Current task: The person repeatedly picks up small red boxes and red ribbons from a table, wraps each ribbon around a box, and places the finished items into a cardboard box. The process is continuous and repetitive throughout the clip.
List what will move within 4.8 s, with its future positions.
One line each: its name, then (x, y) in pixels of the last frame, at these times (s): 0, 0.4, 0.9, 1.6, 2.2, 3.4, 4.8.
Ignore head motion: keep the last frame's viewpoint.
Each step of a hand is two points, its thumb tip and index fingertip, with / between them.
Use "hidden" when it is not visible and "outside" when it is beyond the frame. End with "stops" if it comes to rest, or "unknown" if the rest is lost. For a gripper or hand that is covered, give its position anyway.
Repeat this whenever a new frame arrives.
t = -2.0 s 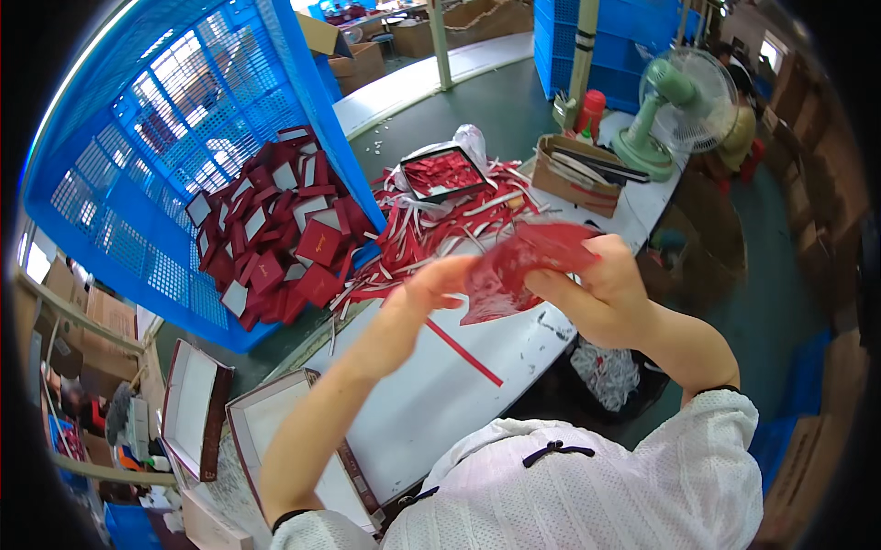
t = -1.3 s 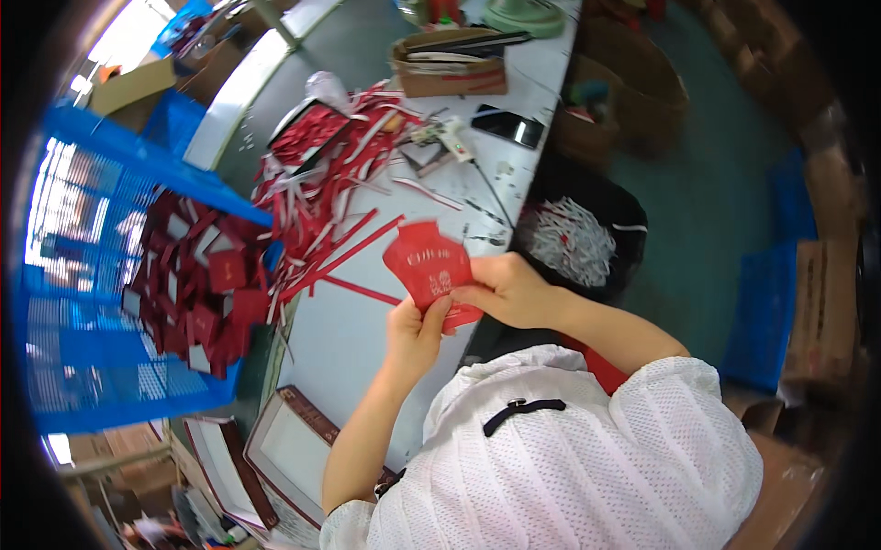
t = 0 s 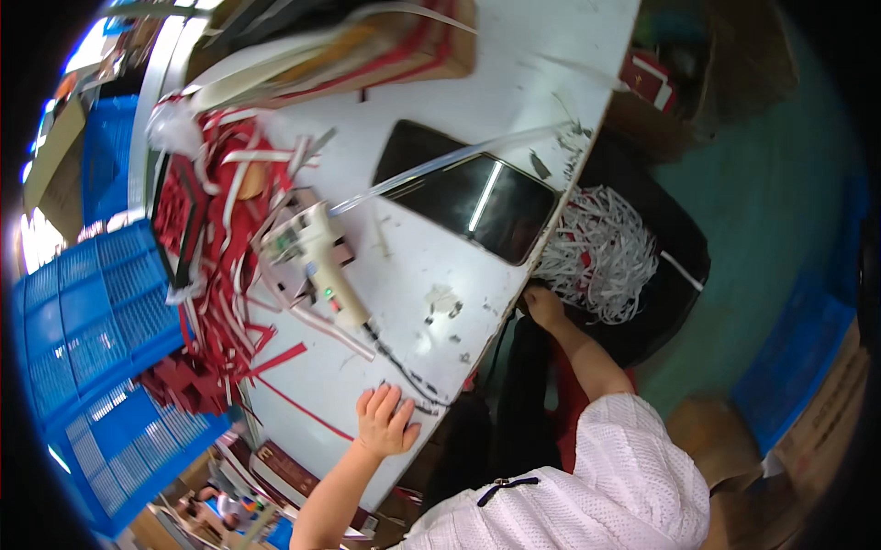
large blue plastic crate: (110, 371) (110, 371) (110, 371) (110, 371) (162, 360) (170, 361) (138, 390)
clear plastic bag: (173, 131) (173, 131) (173, 131) (173, 131) (173, 131) (173, 131) (163, 147)
pile of red ribbons: (227, 247) (227, 247) (227, 247) (227, 247) (227, 247) (276, 287) (262, 311)
left hand: (418, 423)/(411, 402) (426, 409)/(421, 386) (352, 469)/(326, 466) (292, 481)/(278, 478) (199, 440)/(201, 437) (204, 375)/(208, 367) (313, 420)/(310, 412)
right hand: (526, 295)/(528, 293) (612, 307)/(606, 305) (409, 352)/(401, 334) (266, 384)/(242, 369) (160, 313)/(153, 297) (285, 353)/(278, 345) (223, 211)/(205, 202)

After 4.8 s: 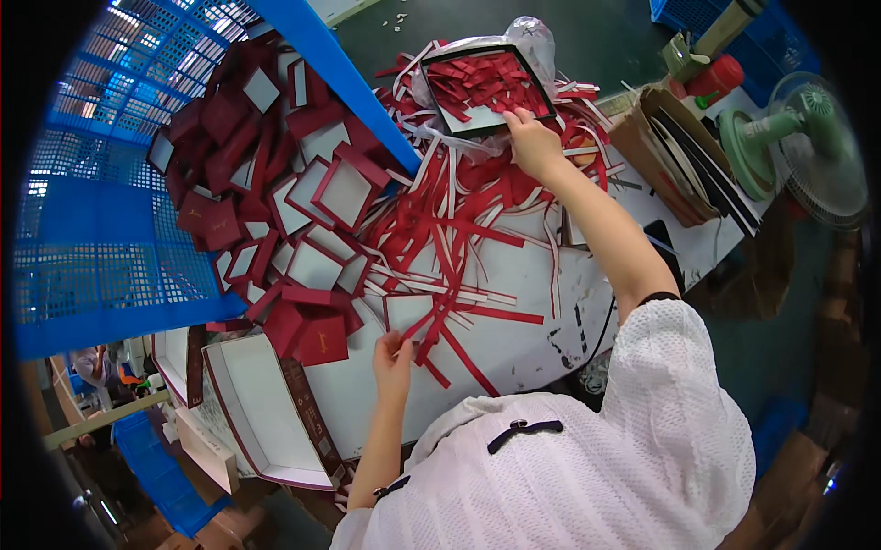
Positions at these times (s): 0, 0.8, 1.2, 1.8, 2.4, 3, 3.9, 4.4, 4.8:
black tray of short red ribbon pieces: (485, 89) (517, 90) (511, 91) (499, 134) (502, 134) (543, 114) (551, 120) stops
clear plastic bag: (509, 48) (465, 59) (458, 67) (461, 85) (460, 95) (468, 89) (481, 127) stops
pile of red ribbons: (454, 220) (456, 205) (474, 204) (450, 254) (447, 247) stops
red plastic stool: hidden hidden hidden hidden hidden hidden (523, 458) (528, 452) (532, 422)
left hand: (408, 339)/(401, 331) (472, 224)/(460, 192) (452, 180)/(458, 156) (446, 262)/(461, 239) (443, 386)/(440, 355) (446, 380)/(435, 351) (426, 424)/(438, 396) (444, 423)/(458, 399) (450, 425)/(462, 405)
right hand: (517, 139)/(510, 118) (537, 144)/(534, 142) (527, 146)/(525, 142) (499, 194)/(497, 187) (527, 185)/(525, 169) (518, 165)/(517, 160) (505, 473)/(505, 469) (494, 444)/(500, 436) (491, 420)/(495, 413)

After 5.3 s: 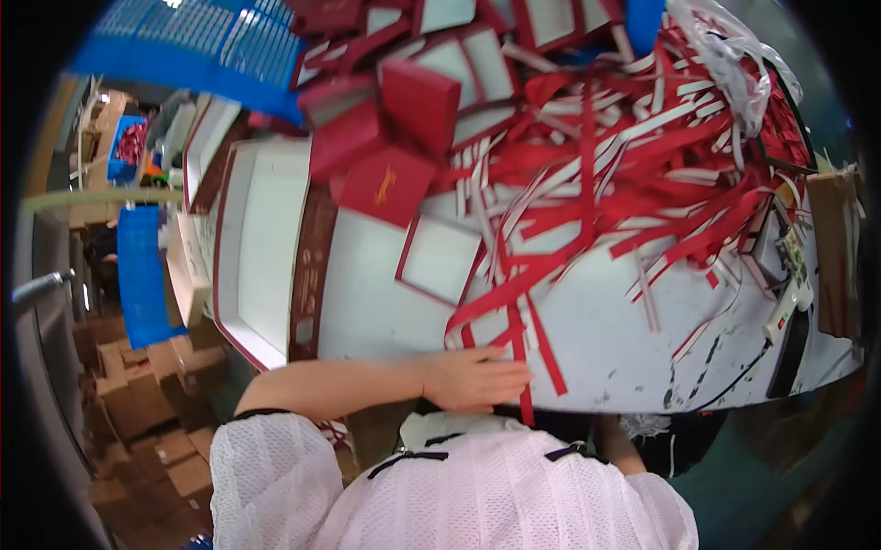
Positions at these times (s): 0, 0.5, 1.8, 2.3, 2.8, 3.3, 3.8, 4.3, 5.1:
red plastic stool: (527, 411) (518, 380) stops
large maroon cardboard tray with white interior: (273, 247) (270, 266) (280, 313) stops
red Jewelry box lid: (440, 258) (440, 258) (440, 258) (440, 258) (440, 258) (440, 258) (434, 262) (511, 416) (515, 430)
red adhesive ribbon: (523, 364) (523, 364) (516, 487) (591, 447) (552, 418) (540, 465) (570, 511) (615, 417) (527, 445)
white ribbon backing strip: hidden hidden (531, 474) (594, 465) (638, 414) hidden hidden hidden hidden
left hand: (490, 406)/(519, 387) (319, 312)/(288, 294) (523, 474)/(526, 481) (582, 467)/(587, 469) (477, 399)/(492, 393) (491, 465)/(510, 470) (431, 294)/(432, 281) (448, 381)/(491, 378) (474, 426)/(516, 413)
right hand: (590, 388)/(596, 371) (579, 428)/(579, 424) (528, 489)/(527, 490) (593, 480)/(607, 481) (665, 439)/(666, 433) (628, 457)/(639, 443) outside/(570, 541) (563, 450)/(571, 444) (529, 474)/(539, 487)

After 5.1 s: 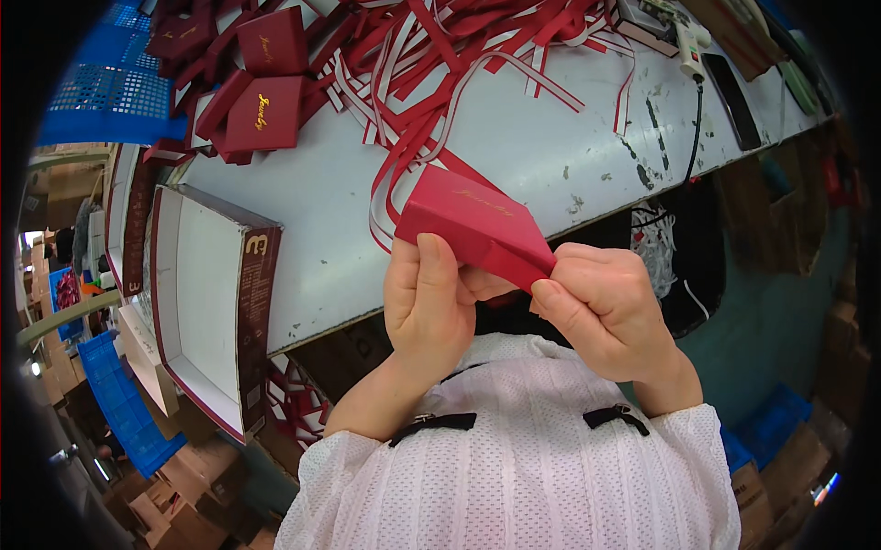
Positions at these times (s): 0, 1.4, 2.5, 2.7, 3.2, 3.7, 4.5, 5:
red Jewelry box lid: (475, 223) (464, 238) (471, 209) (469, 201) (484, 217) (484, 231) (479, 217) (460, 230)
red adhesive ribbon: (516, 267) (497, 264) (498, 244) (510, 242) (513, 249) (544, 275) hidden hidden
left hand: (419, 240)/(462, 202) (368, 247)/(391, 222) (412, 236)/(467, 189) (384, 204)/(438, 174) (388, 215)/(443, 198) (450, 219)/(492, 208) (405, 204)/(443, 191) (288, 323)/(268, 295)
right hand: (539, 290)/(568, 311) (569, 232)/(561, 212) (558, 247)/(553, 228) (585, 234)/(583, 215) (584, 220)/(585, 194) (574, 240)/(588, 213) (545, 224)/(515, 197) (489, 237)/(485, 215)

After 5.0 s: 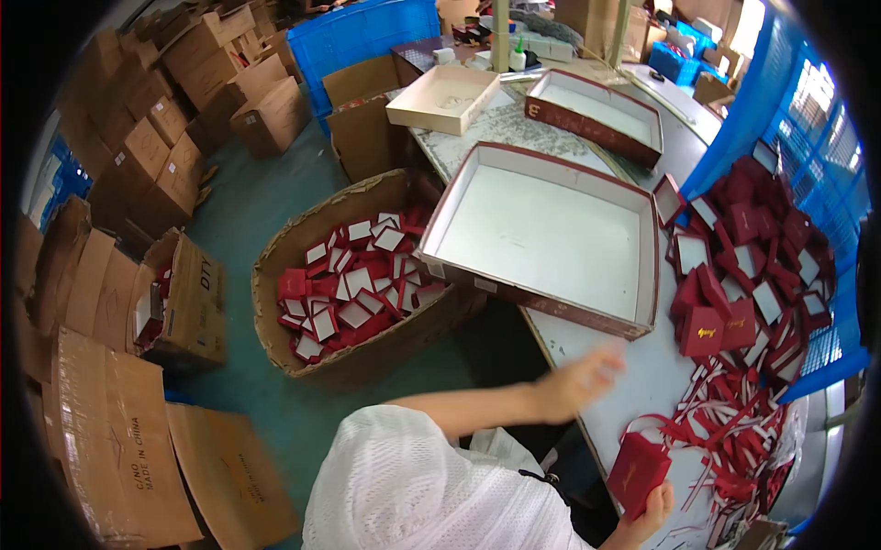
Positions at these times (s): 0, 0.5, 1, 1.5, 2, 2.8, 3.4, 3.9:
red Jewelry box lid: (637, 473) (625, 464) (614, 468) (610, 472) (638, 397) (647, 318) stops
red adhesive ribbon: hidden hidden hidden hidden hidden (659, 449) (680, 480) (685, 515)
white ribbon backing strip: hidden hidden hidden hidden hidden hidden (677, 480) (685, 515)
left hand: (609, 378)/(620, 353) (383, 132)/(360, 131) (410, 122)/(385, 122) (497, 139)/(491, 113) (615, 390)/(615, 385) (632, 370)/(648, 359) (669, 487)/(666, 485) (641, 538)/(657, 537)
right hand: (642, 493)/(651, 487) (630, 479)/(639, 473) (633, 476)/(623, 485) (629, 479)/(619, 487) (634, 481)/(662, 456) (630, 464)/(629, 454) (663, 508)/(684, 497) (660, 549)/(675, 543)

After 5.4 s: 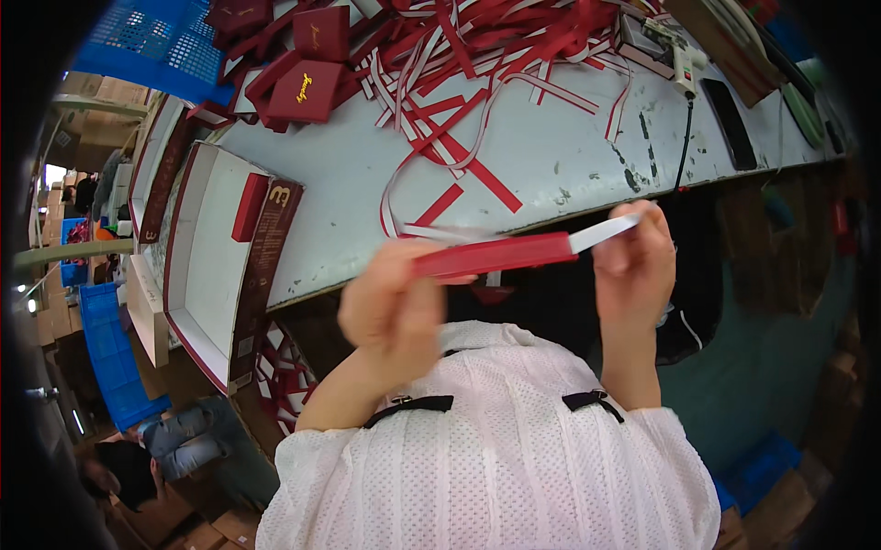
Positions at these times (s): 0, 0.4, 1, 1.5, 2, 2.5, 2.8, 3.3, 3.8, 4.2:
red adhesive ribbon: (493, 254) (317, 384) (628, 310) (525, 234) (535, 201) (446, 235) (446, 230) (448, 227) (449, 214) (435, 217)
white ribbon backing strip: (603, 231) (662, 286) hidden hidden hidden hidden hidden hidden hidden hidden
red Jewelry box lid: (304, 91) (304, 91) (304, 91) (340, 111) (449, 223) (404, 195) (400, 200) (392, 196) (362, 195) (382, 202)
left hand: (433, 274)/(443, 255) (162, 359)/(168, 344) (331, 118)/(328, 115) (361, 120)/(357, 115) (415, 264)/(433, 222) (417, 235)/(429, 194) (398, 234)/(425, 196) (414, 211)/(416, 192) (371, 205)/(375, 181) (319, 222)/(340, 193)
right hand: (639, 226)/(631, 220) (671, 293)/(671, 286) (791, 298)/(746, 339) (510, 223)/(494, 242) (524, 188)/(516, 187) (466, 251)/(493, 271) (466, 243)/(498, 276) (473, 237)/(488, 257) (500, 213)/(507, 236) (497, 195)/(481, 175)

